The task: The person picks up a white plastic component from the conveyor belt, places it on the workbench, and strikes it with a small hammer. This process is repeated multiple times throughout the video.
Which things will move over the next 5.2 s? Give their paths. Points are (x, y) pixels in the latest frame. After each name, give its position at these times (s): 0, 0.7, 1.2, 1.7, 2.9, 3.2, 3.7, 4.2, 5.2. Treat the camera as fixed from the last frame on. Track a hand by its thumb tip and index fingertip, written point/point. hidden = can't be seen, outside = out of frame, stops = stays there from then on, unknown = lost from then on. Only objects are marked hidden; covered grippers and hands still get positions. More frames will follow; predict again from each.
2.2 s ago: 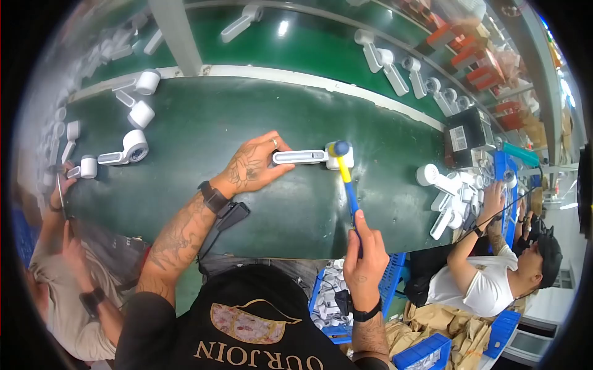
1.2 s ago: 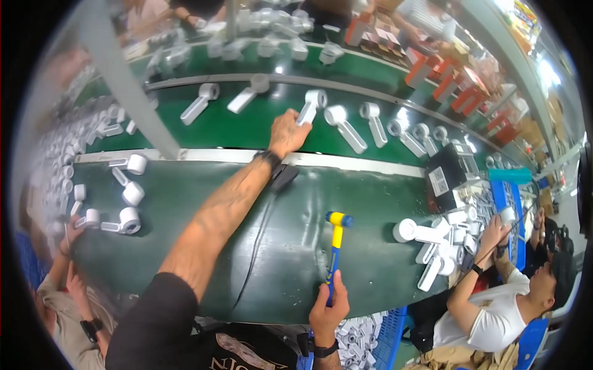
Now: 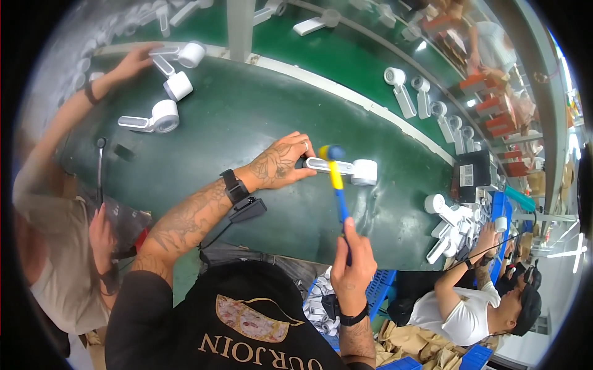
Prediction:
blue and yellow mallet: (340, 196) (359, 201) (352, 203) (379, 209) (342, 196) (332, 195) (346, 193) (354, 201) (372, 200)
white plastic fan housing: (345, 169) (339, 169) (343, 166) (352, 40) (306, 16) stops
white plastic fan housing: (400, 91) (400, 91) (400, 91) (400, 91) (337, 170) (342, 170) (340, 170) (335, 165) (329, 96)
left hand: (312, 174)/(307, 160) (315, 169)/(316, 157) (315, 169)/(314, 159) (354, 61)/(337, 42) (308, 169)/(307, 157) (309, 170)/(307, 158) (310, 170)/(310, 157) (306, 171)/(311, 155) (304, 109)/(295, 98)
right hand: (340, 240)/(345, 220) (351, 243)/(363, 224) (348, 245)/(361, 225) (358, 240)/(375, 229) (343, 240)/(351, 218) (337, 238)/(342, 217) (343, 238)/(348, 216) (349, 242)/(360, 224) (358, 236)/(371, 222)

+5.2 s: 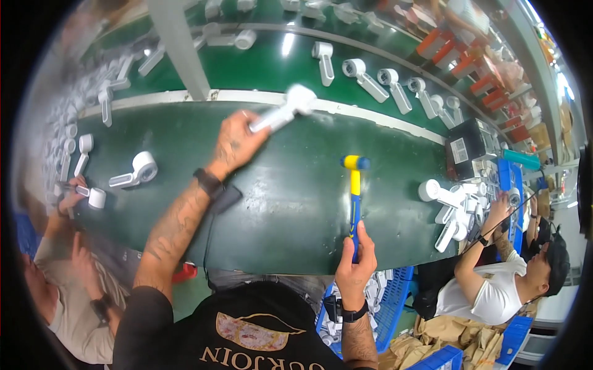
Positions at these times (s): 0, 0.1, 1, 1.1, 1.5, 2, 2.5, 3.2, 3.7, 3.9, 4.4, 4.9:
blue and yellow mallet: (356, 202) (355, 203) (334, 207) (339, 209) (332, 210) (331, 209) (346, 213) (303, 210) (336, 202) (333, 202) (331, 213) (302, 211)
white plastic fan housing: (283, 110) (263, 68) (225, 46) (225, 46) (225, 46) (225, 46) hidden hidden hidden hidden hidden hidden
white plastic fan housing: (324, 62) (324, 62) (308, 182) (307, 183) (308, 183) (309, 183) (301, 184) (306, 173) (232, 41) stops
white plastic fan housing: (365, 80) (365, 80) (365, 80) (365, 80) (365, 80) (365, 80) (365, 80) (365, 80) (365, 80) (300, 62) (304, 185) (303, 187)
left hand: (268, 128)/(258, 121) (269, 82)/(251, 69) (290, 186)/(287, 173) (292, 188)/(288, 174) (288, 189)/(286, 175) (288, 189)/(284, 176) (287, 192)/(293, 174) (283, 185)/(282, 173) (311, 64)/(283, 70) (310, 67)/(287, 69) (293, 190)/(289, 175) (287, 191)/(283, 179)
right hand: (349, 241)/(360, 224) (347, 237)/(359, 222) (339, 248)/(344, 227) (339, 252)/(344, 232) (334, 253)/(337, 234) (329, 251)/(330, 232) (346, 254)/(356, 235) (320, 247)/(320, 226) (331, 239)/(343, 222) (327, 238)/(337, 222) (336, 253)/(342, 232) (322, 253)/(321, 235)

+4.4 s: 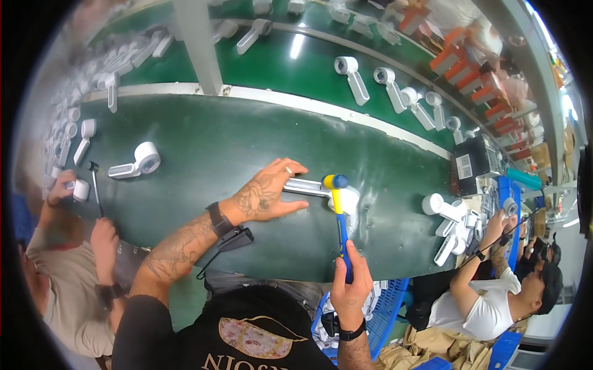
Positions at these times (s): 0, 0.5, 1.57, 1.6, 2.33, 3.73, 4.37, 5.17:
blue and yellow mallet: (341, 220) (314, 216) (326, 218) (329, 217) (344, 208) (328, 211) (350, 215) (352, 209)
white plastic fan housing: (322, 191) (308, 193) (317, 185) (315, 184) (251, 33) hidden hidden hidden
white plastic fan housing: (351, 79) (351, 79) (351, 79) (351, 79) (318, 62) (323, 185) (314, 179) (260, 51)
left hand: (305, 194)/(303, 179) (298, 195)/(295, 182) (298, 195)/(296, 181) (298, 194)/(296, 180) (332, 82)/(305, 73) (299, 190)/(296, 177) (299, 187)/(298, 173) (292, 77)/(269, 59)
right hand: (343, 260)/(351, 240) (330, 260)/(332, 242) (331, 261)/(335, 241) (330, 261)/(335, 241) (338, 246)/(349, 230) (332, 253)/(335, 232) (344, 256)/(355, 235) (345, 245)/(357, 229)

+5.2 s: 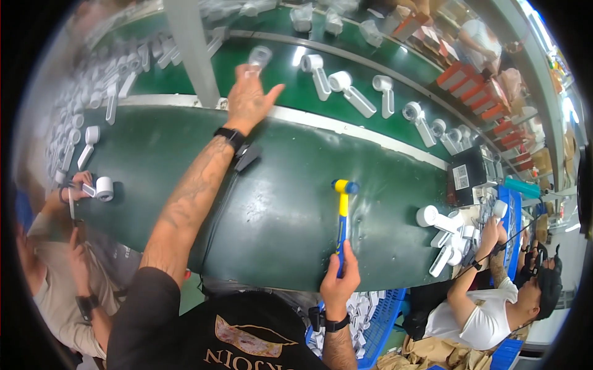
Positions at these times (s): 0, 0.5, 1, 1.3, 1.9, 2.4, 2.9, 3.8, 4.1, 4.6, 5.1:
blue and yellow mallet: (343, 222) (350, 229) (334, 228) (323, 228) (346, 233) (316, 227) (343, 218) (333, 218) (352, 224) (337, 231) (315, 227)
white plastic fan housing: (255, 64) (232, 52) (232, 52) (232, 52) hidden hidden hidden hidden hidden hidden hidden
white plastic fan housing: (316, 76) (319, 109) (305, 202) (303, 201) (298, 195) (301, 199) (283, 139) (233, 40) hidden hidden hidden
white plastic fan housing: (351, 92) (351, 92) (351, 92) (351, 92) (351, 92) (351, 92) (351, 92) (303, 77) (329, 132) (303, 203) (304, 203)
left hand: (285, 90)/(263, 73) (297, 130)/(293, 119) (291, 204)/(288, 191) (291, 205)/(288, 192) (291, 201)/(294, 184) (289, 202)/(289, 187) (267, 157)/(257, 148) (333, 91)/(310, 77) (303, 147)/(309, 117) (286, 205)/(285, 191) (289, 205)/(285, 193)
right hand: (336, 257)/(348, 242) (337, 262)/(349, 247) (333, 271)/(341, 252) (327, 271)/(329, 251) (340, 273)/(350, 254) (325, 267)/(328, 248) (334, 258)/(346, 239) (327, 253)/(339, 238) (335, 258)/(349, 244) (334, 272)/(342, 252) (323, 269)/(324, 250)

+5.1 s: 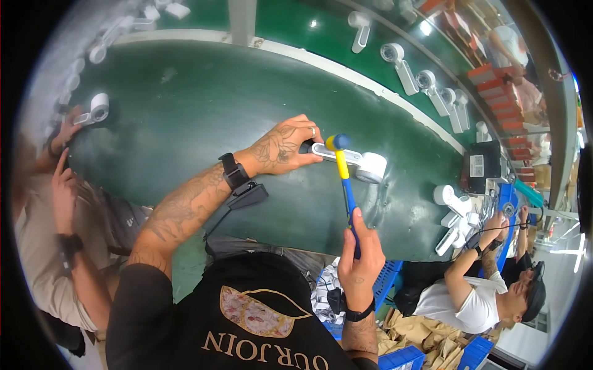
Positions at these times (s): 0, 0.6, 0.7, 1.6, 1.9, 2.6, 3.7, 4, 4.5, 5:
blue and yellow mallet: (347, 187) (367, 192) (368, 192) (354, 180) (372, 187) (369, 188) (337, 173) (350, 176) (370, 184) (348, 175)
white plastic fan housing: (350, 159) (344, 153) (348, 154) (346, 110) outside hidden hidden hidden hidden hidden
white plastic fan housing: (360, 31) (360, 31) (360, 31) (360, 31) (360, 31) (353, 128) (349, 137) (348, 139) (337, 142) (342, 143)
left hand: (318, 160)/(315, 146) (320, 157)/(330, 143) (319, 158)/(326, 145) (308, 125)/(301, 118) (295, 27)/(274, 14) (319, 138)/(320, 124) (316, 149)/(309, 137) (317, 144)/(316, 131) (317, 148)/(323, 120) (322, 146)/(316, 133)
right hand: (349, 232)/(355, 211) (360, 234)/(375, 215) (360, 234)/(375, 215) (350, 221)/(362, 204) (355, 221)/(371, 207) (357, 226)/(372, 211) (349, 218)/(353, 197) (353, 219)/(362, 199) (363, 224)/(375, 206) (353, 218)/(362, 198)

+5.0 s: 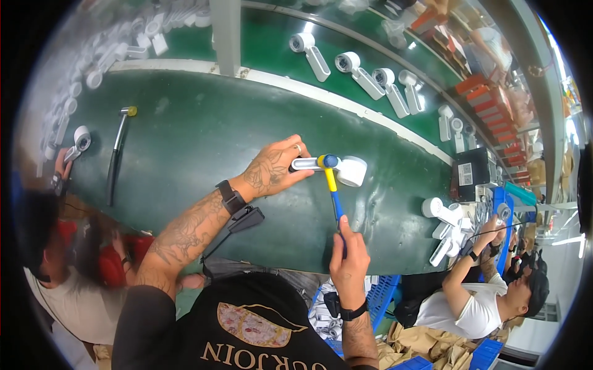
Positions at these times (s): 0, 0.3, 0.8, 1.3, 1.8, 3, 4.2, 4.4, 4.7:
blue and yellow mallet: (335, 198) (327, 199) (370, 209) (361, 208) (370, 210) (337, 198) (337, 198) (341, 197) (325, 199)
white plastic fan housing: (330, 166) (329, 166) (347, 72) (311, 30) stops
white plastic fan housing: (390, 91) (390, 91) (390, 91) (381, 82) (369, 160) (338, 168) (336, 162) (333, 162) (339, 162)
left hand: (309, 172)/(303, 159) (310, 173)/(305, 159) (336, 79)/(326, 79) (391, 98)/(382, 82) (343, 159)/(358, 137) (313, 176)/(305, 163) (309, 172)/(307, 159) stops
right hand: (342, 238)/(349, 219) (338, 238)/(343, 219) (352, 241)/(367, 229) (347, 242)/(362, 228) (352, 244)/(369, 231) (342, 240)/(345, 220) (344, 237)/(350, 217) (340, 235)/(343, 215) (338, 237)/(341, 218)

